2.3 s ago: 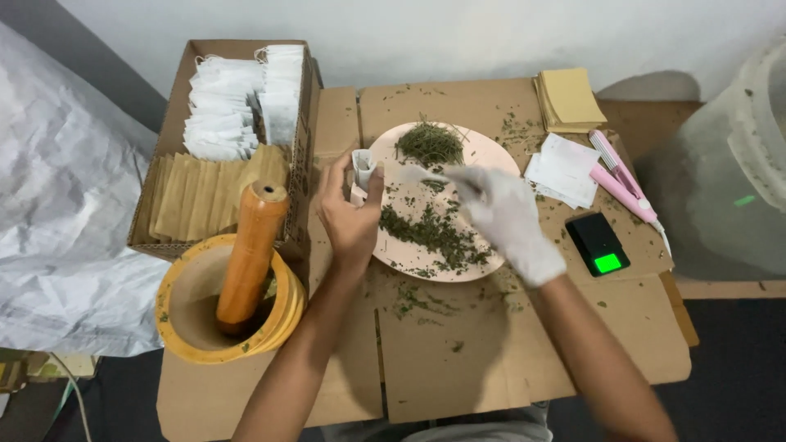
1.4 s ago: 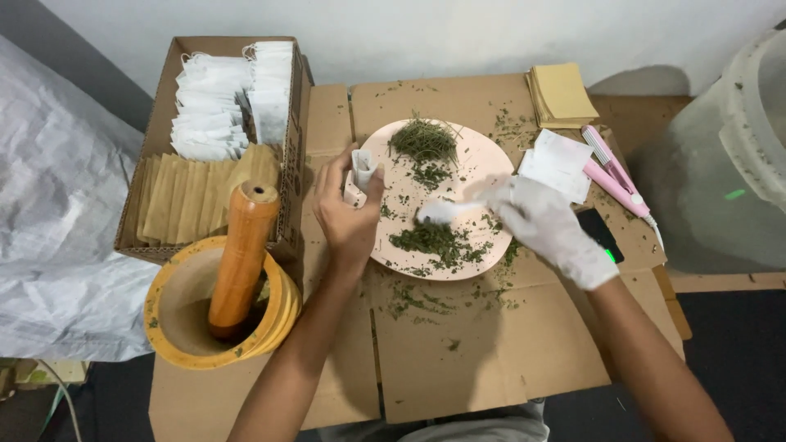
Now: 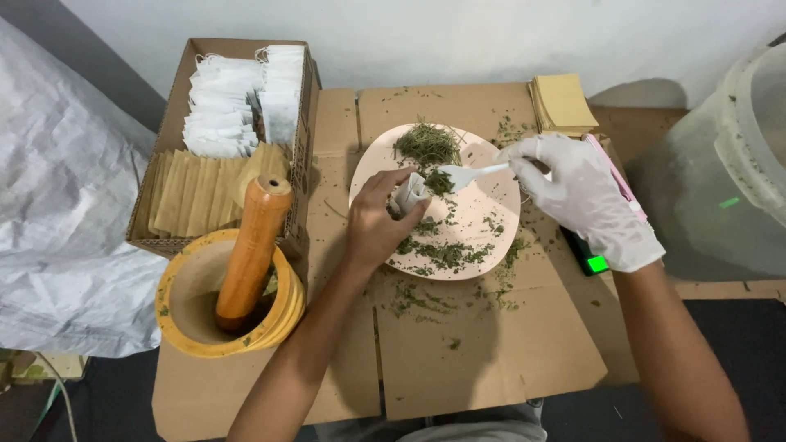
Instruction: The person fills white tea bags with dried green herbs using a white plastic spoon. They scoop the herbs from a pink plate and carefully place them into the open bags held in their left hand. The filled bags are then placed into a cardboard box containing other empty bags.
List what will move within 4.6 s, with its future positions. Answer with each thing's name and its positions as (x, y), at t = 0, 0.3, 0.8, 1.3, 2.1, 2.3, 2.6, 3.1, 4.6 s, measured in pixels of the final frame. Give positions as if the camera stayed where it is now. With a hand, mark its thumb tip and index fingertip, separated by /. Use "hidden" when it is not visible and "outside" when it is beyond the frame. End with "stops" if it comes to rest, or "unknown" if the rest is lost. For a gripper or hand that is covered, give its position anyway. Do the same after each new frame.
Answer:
white plastic spoon: (474, 172) (460, 170) (430, 179) (444, 171) (457, 186) (466, 186) (466, 193) (467, 189) (462, 203)
white tea bag: (411, 194) (413, 196) (412, 200) (420, 200) (427, 204) (432, 206) (433, 208) (428, 196) (381, 172)
left hand: (426, 203)/(416, 171) (428, 207)/(416, 175) (436, 210)/(415, 175) (412, 186)/(411, 183) (409, 180)/(417, 185) (414, 187)/(422, 187) (421, 192)/(429, 188) (443, 216)/(426, 176) (398, 171)/(378, 160)
right hand: (516, 165)/(504, 167) (491, 153)/(485, 162) (453, 152)/(465, 157) (453, 165)/(460, 172) (468, 181)/(477, 186) (482, 185)/(489, 196) (488, 198)/(484, 199) (496, 192)/(488, 184) (486, 221)/(482, 215)

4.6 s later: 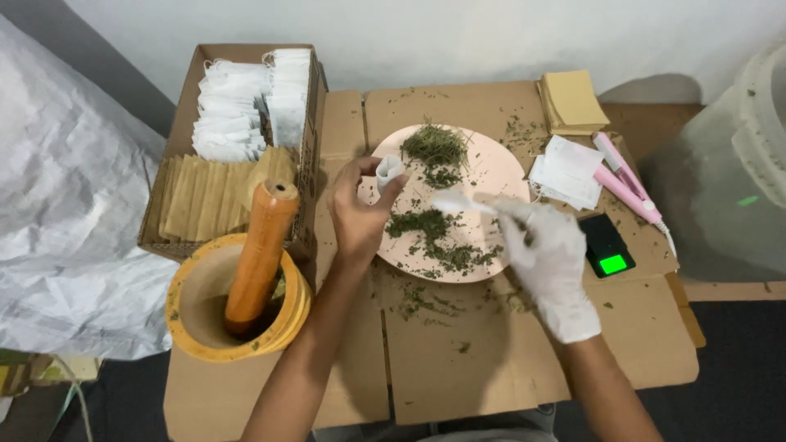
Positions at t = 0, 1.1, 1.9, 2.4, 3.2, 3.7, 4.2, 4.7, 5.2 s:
white plastic spoon: (470, 205) (484, 192) (456, 239) (489, 178) (471, 163) (459, 211) (450, 207) (442, 203) (442, 203)
white tea bag: (388, 174) (393, 178) (397, 180) (413, 190) (417, 194) (415, 199) (441, 210) (459, 213) (464, 210)
left hand: (405, 173)/(385, 162) (411, 181)/(387, 170) (416, 187)/(391, 170) (431, 201)/(408, 174) (436, 208)/(412, 178) (413, 184)/(433, 182) (449, 206)/(460, 185) (461, 222)/(453, 222) (465, 232)/(456, 226)
right hand: (494, 223)/(490, 217) (519, 195)/(513, 189) (487, 243)/(487, 244) (532, 180)/(521, 174) (512, 159)/(501, 164) (483, 221)/(488, 221) (460, 220)/(459, 213) (475, 216)/(476, 212) (487, 209)/(488, 203)

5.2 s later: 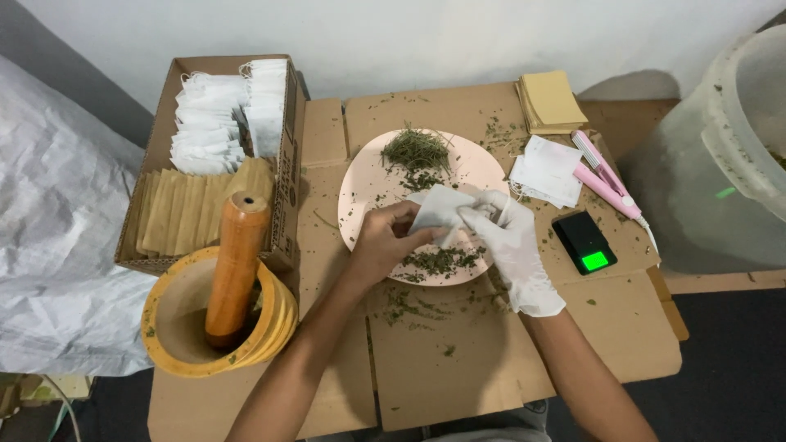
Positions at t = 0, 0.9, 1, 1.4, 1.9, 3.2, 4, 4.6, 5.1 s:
white plastic spoon: (421, 199) (421, 199) (421, 199) (421, 199) (421, 199) (421, 199) (439, 214) (464, 189) (463, 203)
white tea bag: (441, 214) (515, 226) (539, 226) (602, 223) (597, 225) (574, 200) (402, 189) (415, 194) (422, 200)
left hand: (441, 235)/(434, 230) (506, 224)/(503, 221) (525, 221)/(520, 225) (586, 211)/(586, 220) (574, 208)/(575, 218) (557, 181)/(561, 165) (398, 193)/(392, 190) (408, 200)/(412, 199) (423, 208)/(423, 208)
right hand: (462, 212)/(464, 205) (539, 218)/(547, 211) (565, 220)/(575, 212) (631, 220)/(640, 217) (646, 229)/(653, 222) (601, 190)/(615, 154) (461, 229)/(465, 215) (488, 197)/(488, 190) (479, 207)/(485, 206)

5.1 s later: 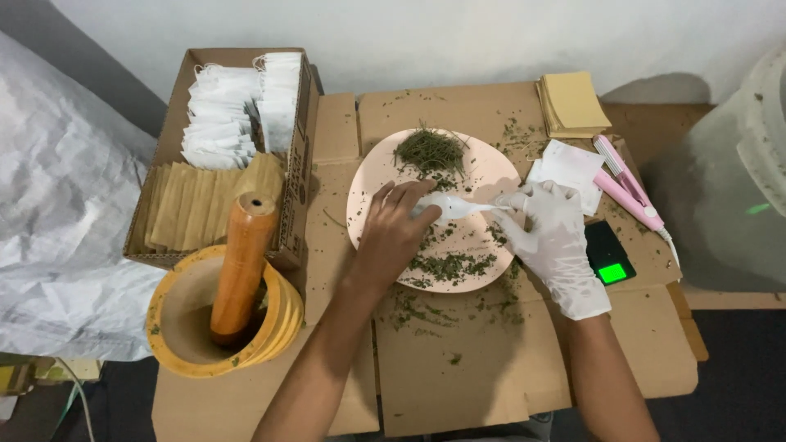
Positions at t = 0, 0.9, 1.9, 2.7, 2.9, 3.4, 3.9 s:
white plastic spoon: (475, 207) (476, 201) (459, 209) (483, 188) (487, 186) (477, 193) (471, 202)
white tea bag: (434, 205) (417, 199) (421, 203) (398, 188) (404, 190) (415, 194) (416, 197)
left hand: (434, 213)/(434, 213) (406, 191)/(404, 181) (418, 199)/(419, 185) (387, 183)/(388, 176) (394, 185)/(392, 176) (404, 193)/(405, 182) (409, 191)/(410, 182)
right hand: (492, 214)/(499, 214) (487, 205)/(492, 199) (474, 213)/(468, 214) (499, 199)/(510, 188) (501, 198)/(506, 189) (496, 200)/(496, 194) (486, 207)/(485, 206)

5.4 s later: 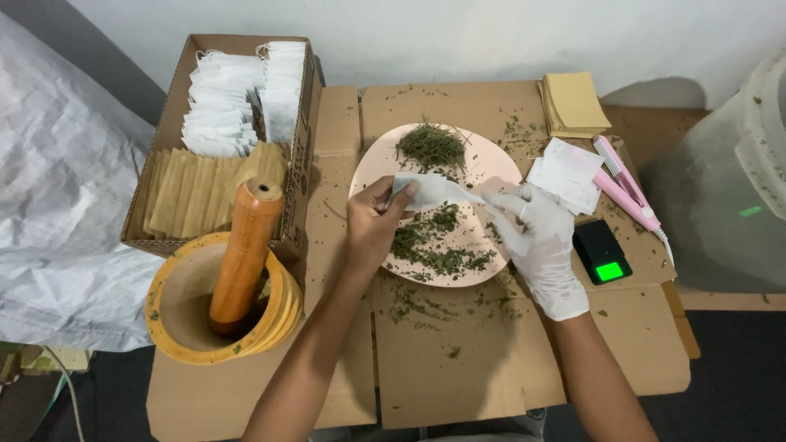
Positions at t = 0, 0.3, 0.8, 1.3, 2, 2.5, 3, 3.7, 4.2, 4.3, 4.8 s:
white plastic spoon: (472, 198) (466, 203) (471, 204) (469, 199) (470, 219) (436, 216) stops
white tea bag: (421, 192) (421, 195) (411, 191) (397, 177) (453, 187) (528, 221) (620, 230) (611, 232) stops
left hand: (417, 186)/(420, 182) (416, 184)/(422, 183) (403, 182)/(403, 182) (381, 168)/(395, 176) (449, 224)/(448, 200) (526, 214)/(507, 227) (625, 215)/(600, 225) (619, 203)/(598, 218) (613, 197)/(586, 220) stops
right hand: (485, 206)/(485, 207) (482, 207)/(482, 207) (482, 211)/(480, 208) (487, 210)/(488, 207) (488, 209)/(486, 183) (540, 232)/(546, 228) (645, 229)/(663, 214) (663, 229)/(672, 220) (662, 231)/(667, 222) (663, 230)/(667, 221) (655, 231)/(656, 223)

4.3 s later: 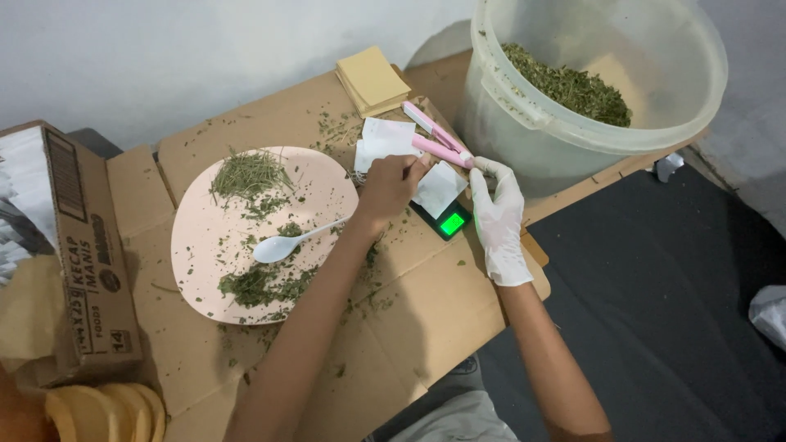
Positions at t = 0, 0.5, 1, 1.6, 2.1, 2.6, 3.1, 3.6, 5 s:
white tea bag: (437, 189) (437, 189) (421, 196) (81, 157) outside (37, 206) (59, 210) (43, 202) (40, 197)
left hand: (423, 161)/(415, 187) (424, 161)/(417, 186) (424, 181)/(427, 165) (81, 142)/outside outside (14, 224)/(12, 223) (16, 219)/(10, 213) (12, 213)/(10, 218) (8, 199)/(21, 208)
right hand: (472, 171)/(474, 161) (467, 175)/(466, 167) (449, 177)/(450, 171) (96, 127)/(105, 103) outside (22, 194)/(32, 185) (58, 201)/(80, 176) (30, 179)/(25, 167) (21, 165)/(26, 158)

